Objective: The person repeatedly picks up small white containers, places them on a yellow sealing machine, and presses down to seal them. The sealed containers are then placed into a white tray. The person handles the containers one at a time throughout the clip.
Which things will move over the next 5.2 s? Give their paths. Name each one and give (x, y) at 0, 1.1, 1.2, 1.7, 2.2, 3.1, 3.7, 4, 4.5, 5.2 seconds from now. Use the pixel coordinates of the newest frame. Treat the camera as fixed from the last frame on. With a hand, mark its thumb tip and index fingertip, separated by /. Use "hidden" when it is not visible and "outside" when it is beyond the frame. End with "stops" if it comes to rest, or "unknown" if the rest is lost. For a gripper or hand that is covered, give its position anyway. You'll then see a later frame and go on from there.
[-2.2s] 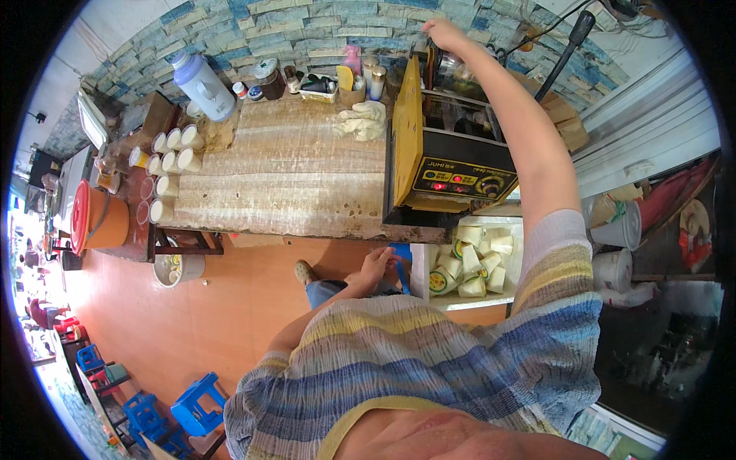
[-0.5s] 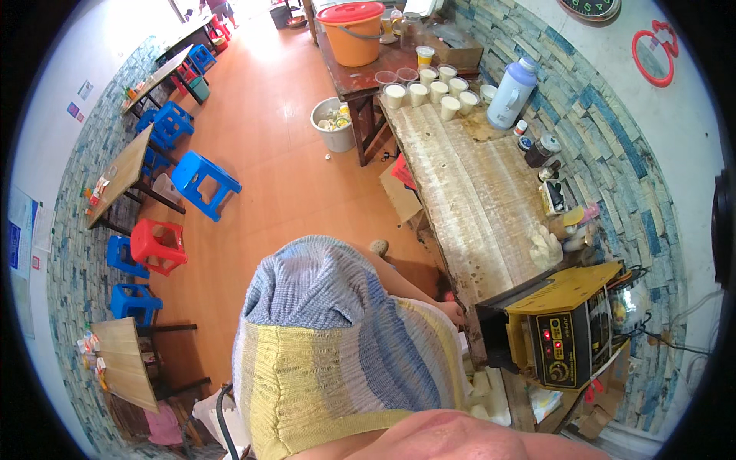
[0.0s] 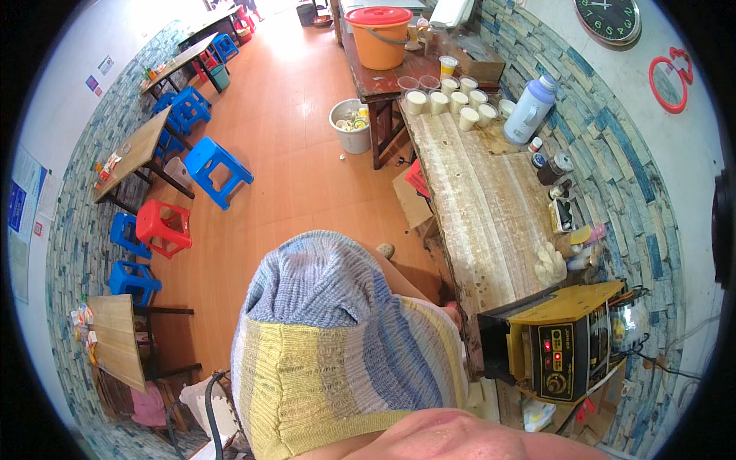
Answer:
plastic cup of white drink: hidden hidden hidden (510, 352) (488, 359) hidden hidden hidden hidden hidden
yellow sliding cup holder: (517, 354) (516, 355) (519, 355) (507, 359) (487, 362) (496, 360) stops
black sealing machine lever: hidden (634, 386) (651, 374) stops
left hand: (455, 330)/(453, 332) (487, 346)/(498, 342) (495, 347)/(505, 342) (463, 356)/(479, 351) (441, 352)/(450, 360) (449, 307)/(450, 316) (434, 278)/(438, 284) (414, 239)/(419, 243) (375, 212)/(380, 213) (460, 133)/(464, 142)

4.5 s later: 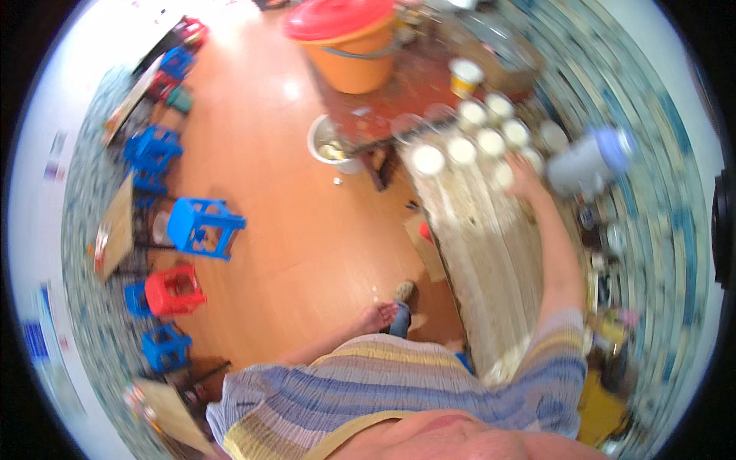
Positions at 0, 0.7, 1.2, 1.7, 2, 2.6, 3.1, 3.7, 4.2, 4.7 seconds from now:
plastic cup of white drink: (506, 176) (514, 282) (518, 448) outside outside outside outside outside hidden hidden
yellow sliding cup holder: (505, 455) (505, 455) (505, 455) (505, 455) (505, 455) (496, 436) (500, 447) (512, 451) (522, 439) (525, 438)
left hand: (386, 302)/(392, 304) (490, 242)/(494, 241) (535, 401)/(531, 396) (500, 458)/(519, 444) (491, 429)/(498, 418) (452, 430)/(454, 424) (462, 444)/(465, 439) (479, 445)/(481, 441) (512, 422)/(510, 422) (515, 421)/(513, 417)
right hand: (503, 190)/(502, 151) (516, 285)/(528, 240) (501, 434)/(544, 419) outside (502, 457)/(533, 459) (497, 442)/(527, 450) (479, 443)/(507, 437) outside outside unknown

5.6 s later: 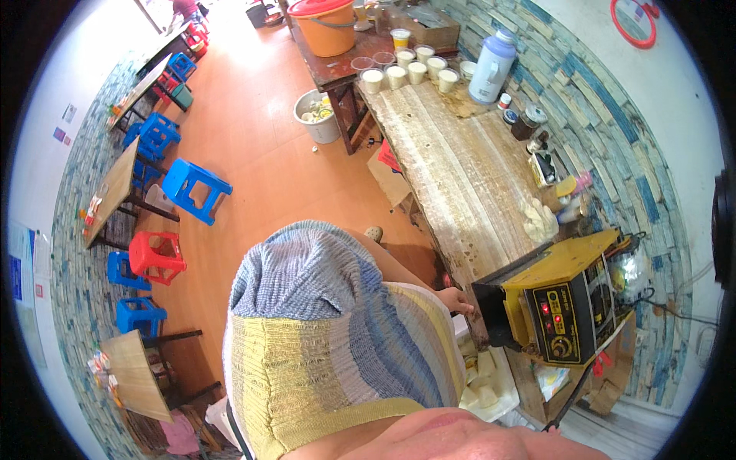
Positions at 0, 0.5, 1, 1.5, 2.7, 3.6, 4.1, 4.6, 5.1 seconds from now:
plastic cup of white drink: (447, 79) (447, 79) (447, 79) (447, 79) (447, 79) (447, 79) (449, 87) (452, 89) (466, 148)
yellow sliding cup holder: (517, 319) (517, 319) (519, 322) (515, 321) (499, 329) stops
black sealing machine lever: (569, 402) (597, 389) (661, 342) (666, 322) stops
left hand: (473, 309)/(464, 311) (478, 302)/(469, 307) (494, 311)/(495, 312) (480, 313)/(490, 308) (444, 279)/(449, 290) (389, 204)/(397, 208) (333, 179)/(340, 182) (387, 135)/(394, 142) (484, 135)/(488, 148)
right hand: outside/(538, 443) (584, 456)/(579, 443) unknown

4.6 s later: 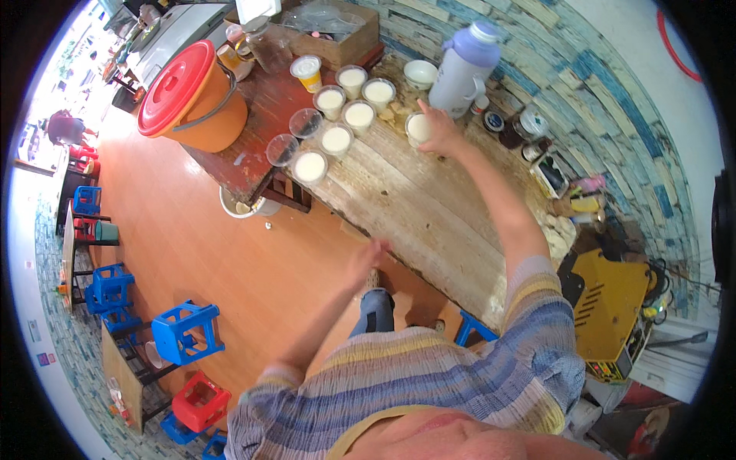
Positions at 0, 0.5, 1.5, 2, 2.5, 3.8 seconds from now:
plastic cup of white drink: (421, 129) (512, 277) (573, 376) (561, 365) (560, 365) hidden
yellow sliding cup holder: (559, 373) (559, 373) (559, 373) (539, 361) (547, 366) (560, 338)
black sealing machine lever: (679, 343) (679, 343) (679, 343) (679, 343) (679, 343) (658, 321)
left hand: (376, 245)/(386, 243) (523, 241)/(523, 243) (526, 356)/(526, 341) (504, 388)/(503, 382) (518, 388)/(518, 384) (550, 335)/(543, 332)
right hand: (420, 146)/(420, 101) (505, 298)/(537, 247) (555, 377)/(589, 364) (541, 367)/(575, 355) (542, 368)/(571, 356) unknown

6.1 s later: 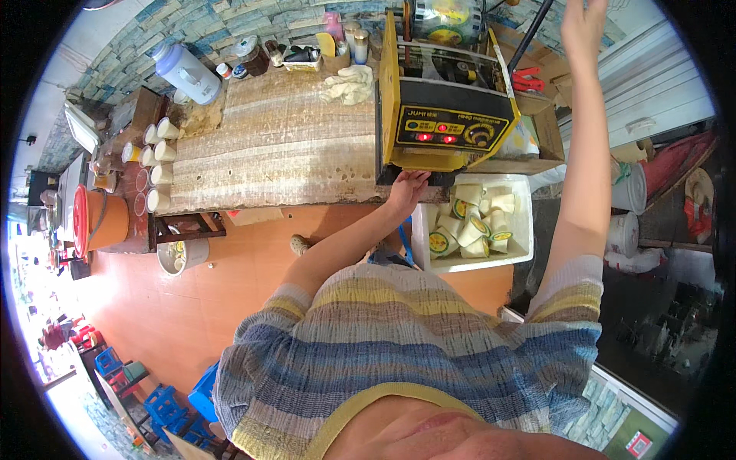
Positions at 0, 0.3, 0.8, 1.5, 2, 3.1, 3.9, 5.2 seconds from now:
plastic cup of white drink: hidden (432, 160) (432, 160) (440, 189) hidden hidden hidden hidden
plastic cup of white drink: (158, 201) (158, 201) (158, 201) (158, 201) (158, 201) (158, 201) (163, 197) (436, 180)
yellow sliding cup holder: (428, 160) (428, 173) (425, 181) (416, 196) (424, 197) stops
left hand: (420, 182)/(420, 166) (418, 202)/(419, 189) (414, 224)/(419, 209) (391, 176)/(411, 186) (335, 201)/(355, 207) (240, 253)/(245, 247) (241, 233)/(245, 228) (348, 220)/(356, 219)
right hand: outside (546, 130)/(575, 107) (462, 184)/(481, 162) (441, 196)/(465, 173) (464, 207)/(459, 204) (171, 197)/(158, 186) (178, 202)/(151, 188) (429, 198)/(444, 156)

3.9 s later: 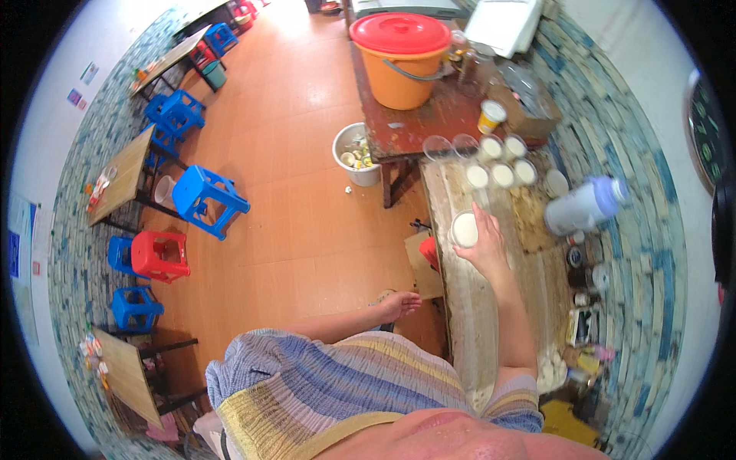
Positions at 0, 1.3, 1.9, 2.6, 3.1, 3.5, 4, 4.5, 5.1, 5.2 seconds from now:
plastic cup of white drink: (467, 230) outside outside outside outside hidden hidden hidden hidden hidden
yellow sliding cup holder: (463, 459) (463, 459) (463, 459) (460, 459) (472, 453) (482, 455) (496, 455) (496, 453) stops
left hand: (413, 294)/(419, 297) (438, 406)/(438, 407) (434, 425)/(433, 425) (427, 458)/(431, 455) (448, 453)/(450, 452) (471, 452)/(464, 451) (491, 453)/(480, 453) (481, 447)/(476, 435) (463, 434)/(454, 428) (463, 433)/(454, 429)
right hand: (459, 247)/(477, 203) outside (459, 458)/outside outside outside outside unknown

